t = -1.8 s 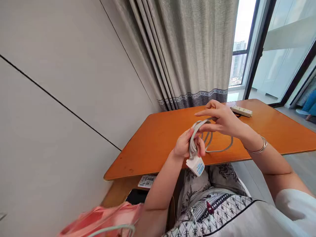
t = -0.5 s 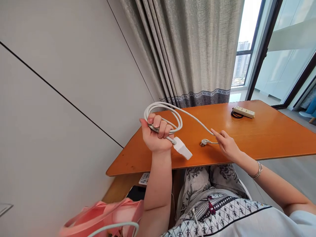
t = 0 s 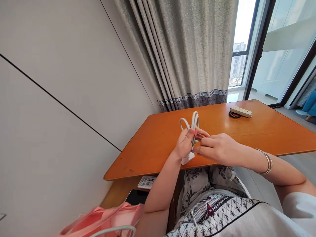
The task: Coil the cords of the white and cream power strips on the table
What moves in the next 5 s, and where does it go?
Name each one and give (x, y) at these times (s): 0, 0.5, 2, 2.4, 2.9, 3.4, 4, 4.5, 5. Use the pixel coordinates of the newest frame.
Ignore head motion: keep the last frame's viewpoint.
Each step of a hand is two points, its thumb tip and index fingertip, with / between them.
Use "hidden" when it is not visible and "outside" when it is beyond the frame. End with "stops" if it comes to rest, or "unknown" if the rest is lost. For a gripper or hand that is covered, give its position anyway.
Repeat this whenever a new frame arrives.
white power strip with white cord: (188, 157) (189, 162) (194, 169) (201, 173) (200, 170) (210, 151) (214, 129) (209, 133) (209, 135)
left hand: (194, 128)/(196, 138) (199, 133)/(203, 148) (197, 122)/(202, 127) (211, 129)/(204, 141) (199, 112)/(196, 127) (179, 106)/(178, 117) (199, 118)/(197, 128) (206, 123)/(202, 133) (202, 122)/(203, 134)
right hand: (201, 151)/(197, 152) (199, 144)/(207, 135) (211, 134)/(212, 139) (206, 142)/(207, 143) (222, 128)/(200, 133) (214, 156)/(208, 139) (213, 125)/(210, 124) (210, 128)/(205, 117) (207, 131)/(208, 119)

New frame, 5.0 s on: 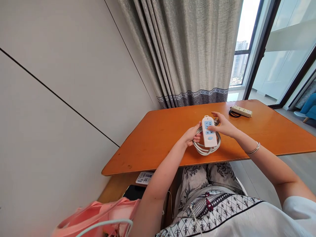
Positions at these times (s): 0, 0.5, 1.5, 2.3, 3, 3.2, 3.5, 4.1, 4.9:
white power strip with white cord: (209, 132) (211, 134) (250, 123) stops
left hand: (203, 120)/(203, 131) (203, 124)/(205, 130) (206, 138)/(206, 139) (205, 139)/(207, 140) (207, 148)/(207, 143) stops
right hand: (207, 129)/(208, 117) (210, 128)/(210, 126) (251, 119)/(260, 122) (237, 125)/(238, 120) (214, 147)/(216, 138) unknown

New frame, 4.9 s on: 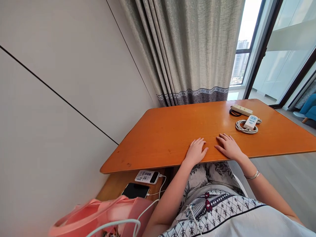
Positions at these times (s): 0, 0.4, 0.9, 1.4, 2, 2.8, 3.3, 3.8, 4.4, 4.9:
white power strip with white cord: (251, 122) (248, 119) (248, 122) (227, 123) (215, 108) (234, 103) (243, 107) (248, 106) stops
cream power strip with black cord: (242, 110) (242, 110) (242, 110) (242, 110) (242, 110) (242, 110) (242, 110) (237, 109) (207, 91) (232, 87)
left hand: (206, 148)/(206, 144) (210, 146)/(209, 141) (214, 136)/(216, 130) (207, 134)/(209, 123) (195, 122)/(194, 117) (133, 121)/(132, 120) (140, 119)/(136, 118) (170, 115)/(170, 115) (199, 111)/(194, 108) (168, 100)/(160, 95)
right hand: (215, 146)/(216, 138) (247, 124)/(241, 119) (254, 123)/(244, 120) (231, 128)/(228, 123) (213, 111)/(213, 114) (248, 120)/(249, 116) (259, 122)/(253, 118) (239, 111)/(240, 106) (206, 97)/(207, 87) unknown

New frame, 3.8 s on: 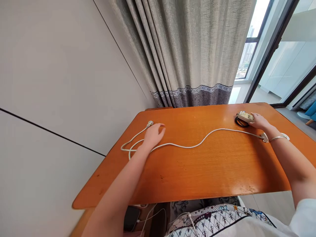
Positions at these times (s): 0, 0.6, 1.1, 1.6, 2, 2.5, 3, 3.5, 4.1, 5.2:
white power strip with white cord: (276, 137) (276, 137) (276, 137) (276, 137) (276, 137) (276, 137) (278, 139) (280, 143) (218, 149) (215, 151)
cream power strip with black cord: (246, 117) (213, 102) (250, 101) (264, 121) (265, 126) (274, 126) (275, 127) (270, 131) (209, 134) (210, 137)
left hand: (165, 129)/(165, 128) (202, 126)/(195, 119) (161, 110)/(152, 102) (135, 109)/(130, 106) (150, 124)/(150, 124) (167, 127)/(166, 123) (189, 147)/(191, 142) (183, 117)/(182, 119) (186, 114)/(197, 112) (174, 128)/(173, 123)
right hand: (249, 122)/(249, 114) (214, 114)/(214, 97) unknown

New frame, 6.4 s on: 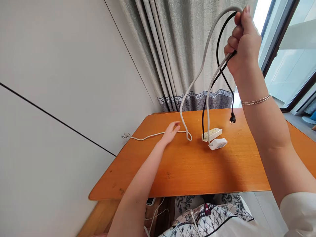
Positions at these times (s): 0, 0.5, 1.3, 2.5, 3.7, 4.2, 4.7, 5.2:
white power strip with white cord: (218, 144) (219, 145) (219, 144) (203, 146) (188, 131) (188, 131) (194, 138) (191, 137)
cream power strip with black cord: (212, 134) (212, 135) (213, 135) (204, 133) (186, 136) (186, 135) hidden hidden
left hand: (180, 126)/(180, 124) (198, 120)/(194, 101) (203, 133)/(205, 128) (194, 135)/(191, 135) (166, 110)/(167, 114) (173, 109)/(177, 115) (170, 113)/(186, 127) (168, 117)/(186, 125)
right hand: (251, 1)/(236, 18) outside/(218, 12) (251, 4)/(233, 24) (247, 53)/(246, 61) (224, 129)/(221, 129) (219, 136)/(211, 130) (182, 126)/(172, 120) (189, 108)/(186, 114)

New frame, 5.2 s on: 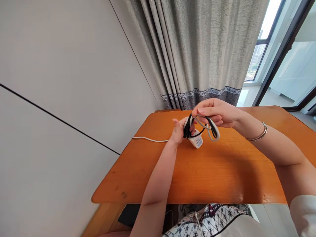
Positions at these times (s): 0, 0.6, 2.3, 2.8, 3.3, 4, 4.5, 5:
white power strip with white cord: (196, 140) (200, 141) (200, 133) (198, 142) (205, 139) (201, 140) stops
left hand: (172, 119)/(192, 127) (174, 124)/(196, 127) (202, 130)/(201, 132) (204, 133)/(201, 135) (202, 129)/(198, 131) (196, 121)/(194, 126) (196, 124)/(193, 128) (197, 124)/(194, 129)
right hand: (197, 110)/(193, 117) (187, 106)/(187, 110) (192, 114)/(190, 111) (193, 111)/(192, 109) (200, 114)/(199, 111) (198, 125)/(195, 122) (200, 131)/(199, 122) (201, 122)/(202, 126)

